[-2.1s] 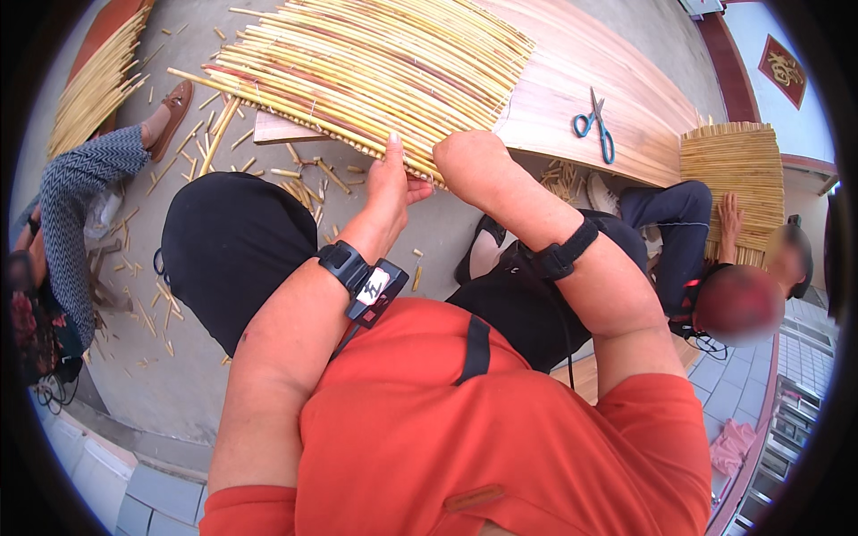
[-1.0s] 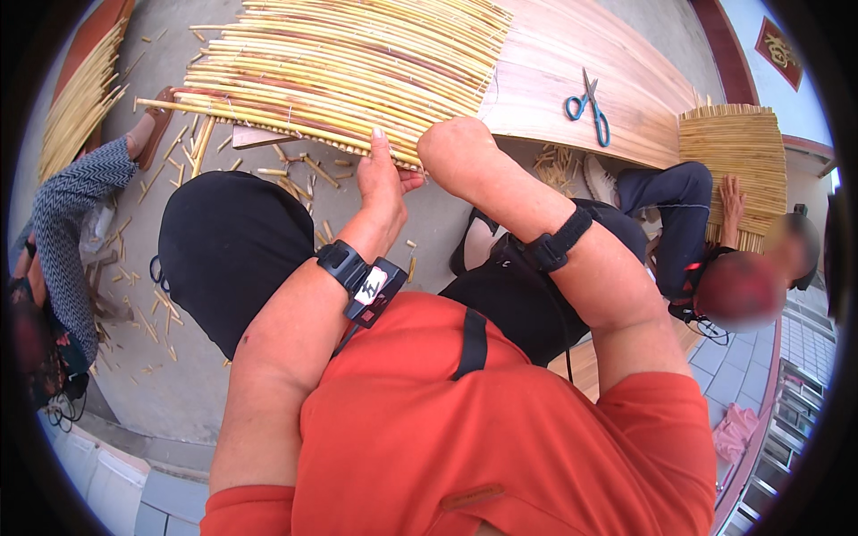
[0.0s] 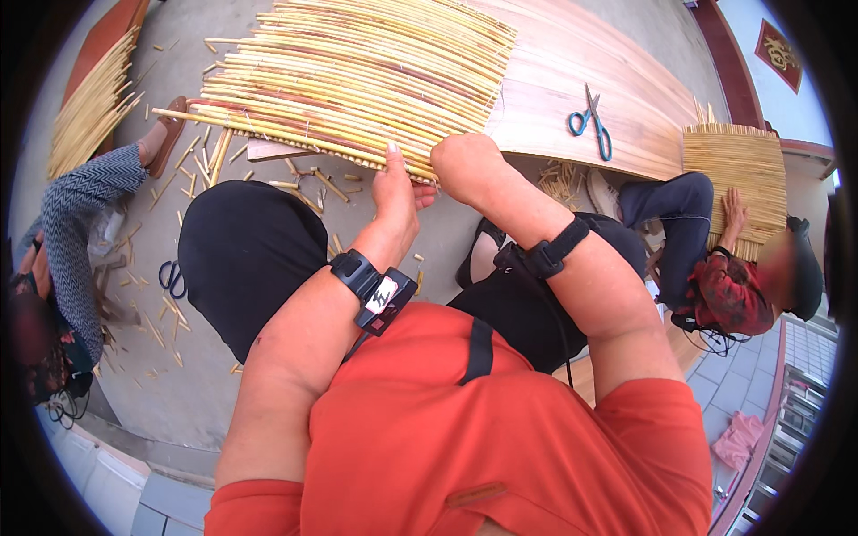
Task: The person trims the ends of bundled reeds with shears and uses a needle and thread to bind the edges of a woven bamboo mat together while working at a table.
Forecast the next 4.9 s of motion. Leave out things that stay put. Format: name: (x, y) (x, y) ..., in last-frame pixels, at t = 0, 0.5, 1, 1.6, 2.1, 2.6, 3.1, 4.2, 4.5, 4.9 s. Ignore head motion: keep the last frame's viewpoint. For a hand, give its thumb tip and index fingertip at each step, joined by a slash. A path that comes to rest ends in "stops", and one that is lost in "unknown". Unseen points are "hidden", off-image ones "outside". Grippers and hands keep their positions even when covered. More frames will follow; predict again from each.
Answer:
left hand: (392, 146)/(418, 162) (393, 145)/(418, 158) (392, 145)/(416, 153) (388, 146)/(408, 155) (371, 145)/(393, 165) (363, 151)/(376, 167) (397, 196)/(400, 196) outside outside outside
right hand: (450, 171)/(452, 170) (448, 178)/(448, 174) (436, 176)/(441, 161) (427, 177)/(432, 165) (441, 207)/(440, 204) (420, 185)/(416, 192) (436, 177)/(433, 194) (427, 204)/(427, 216) stops

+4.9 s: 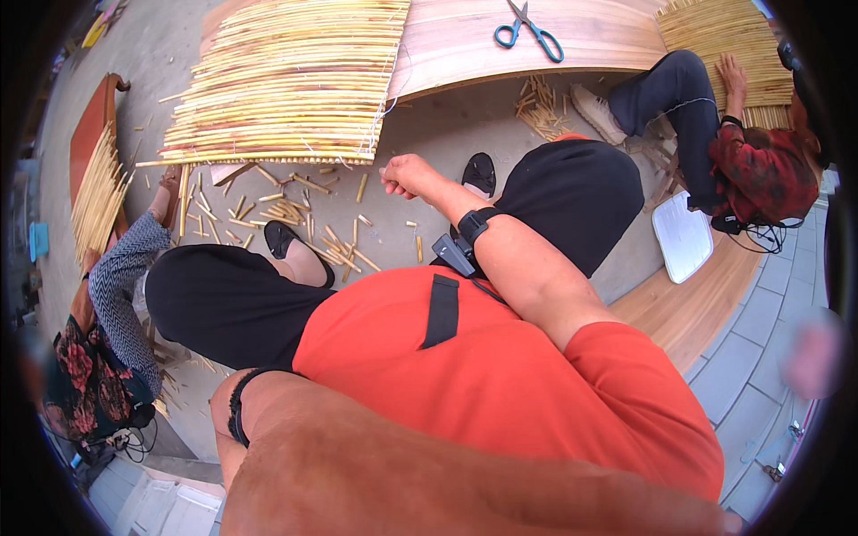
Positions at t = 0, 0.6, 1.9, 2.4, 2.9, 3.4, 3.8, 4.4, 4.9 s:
woven reed mat: (291, 74) (291, 74) (293, 72) (306, 65) stops
needle with white thread: (381, 170) (381, 172) (352, 174) (360, 176) (364, 179) (391, 168) (407, 165) (395, 176) (402, 162)
left hand: outside outside (302, 152)/(313, 153) (330, 146)/(335, 151) (327, 149)/(334, 151) (322, 149)/(330, 147) (385, 163)/(386, 141) (376, 190)/(380, 186) (385, 178)/(388, 180)
right hand: (381, 172)/(385, 182) (381, 173)/(386, 183) (366, 162)/(358, 177) (373, 156)/(363, 162) (370, 160)/(361, 159) (406, 163)/(403, 164) (425, 150)/(426, 158) (403, 159)/(404, 169) (413, 153)/(411, 156)

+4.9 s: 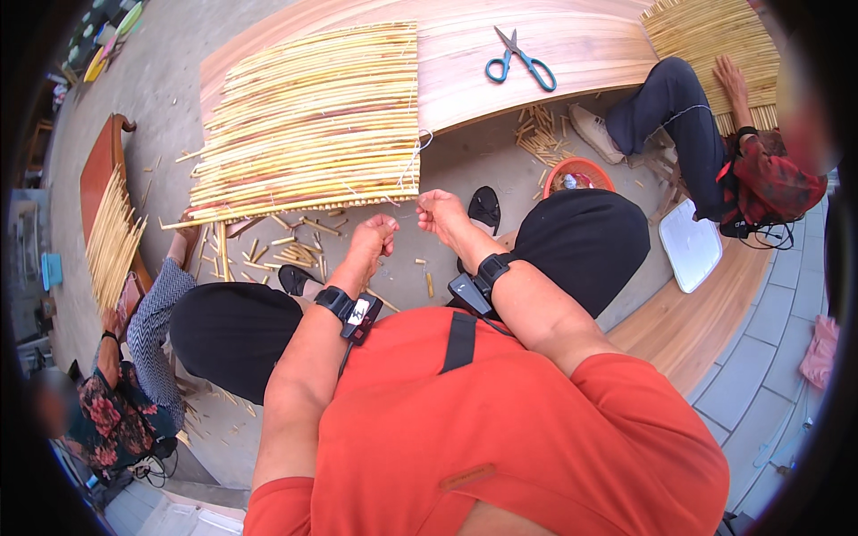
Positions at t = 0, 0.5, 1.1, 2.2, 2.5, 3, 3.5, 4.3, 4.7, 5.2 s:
needle with white thread: (410, 205) (437, 153) (411, 228) (424, 230) (424, 231) (421, 230) (412, 211) (400, 211) (406, 205) (409, 213)
left hand: (396, 222)/(399, 224) (397, 205)/(399, 202) (374, 224)/(376, 226) (375, 218)/(378, 205) (387, 219)/(394, 219) (372, 217)/(373, 205) (386, 213)/(384, 213) (377, 221)/(380, 216) (377, 224)/(377, 211) (344, 201)/(359, 208)
right hand: (420, 196)/(419, 198) (455, 139)/(453, 138) (422, 231)/(417, 228) (443, 236)/(441, 238) (446, 240)/(441, 243) (437, 235)/(431, 234) (410, 204)/(411, 208) (404, 202)/(403, 208) (412, 199)/(407, 207) (415, 218)/(418, 222)

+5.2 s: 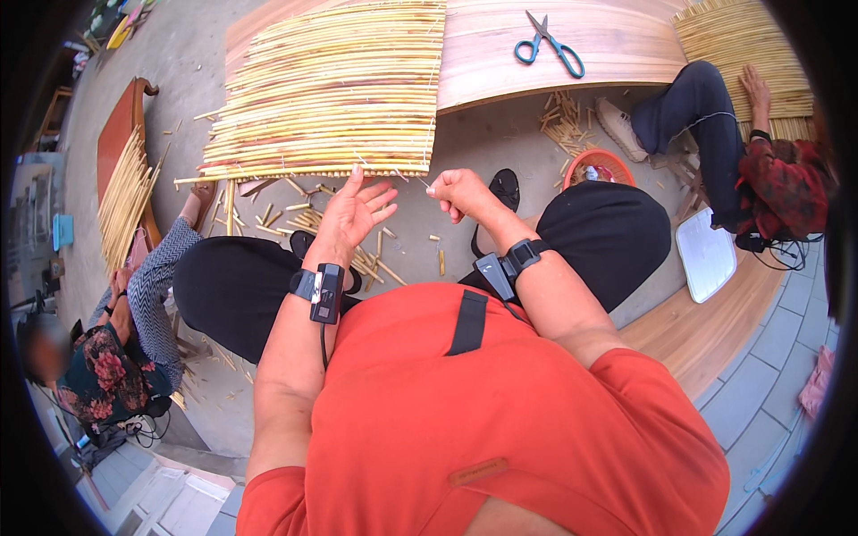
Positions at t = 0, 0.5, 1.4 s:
woven reed mat: (332, 84) (334, 82) (313, 46)
needle with white thread: (425, 185) (424, 187) (422, 114)
left hand: (360, 166)/(376, 176) (377, 166)/(386, 176) (324, 125)/(318, 87)
right hand: (431, 190)/(434, 195) (426, 187)/(427, 190) (426, 129)/(424, 137)

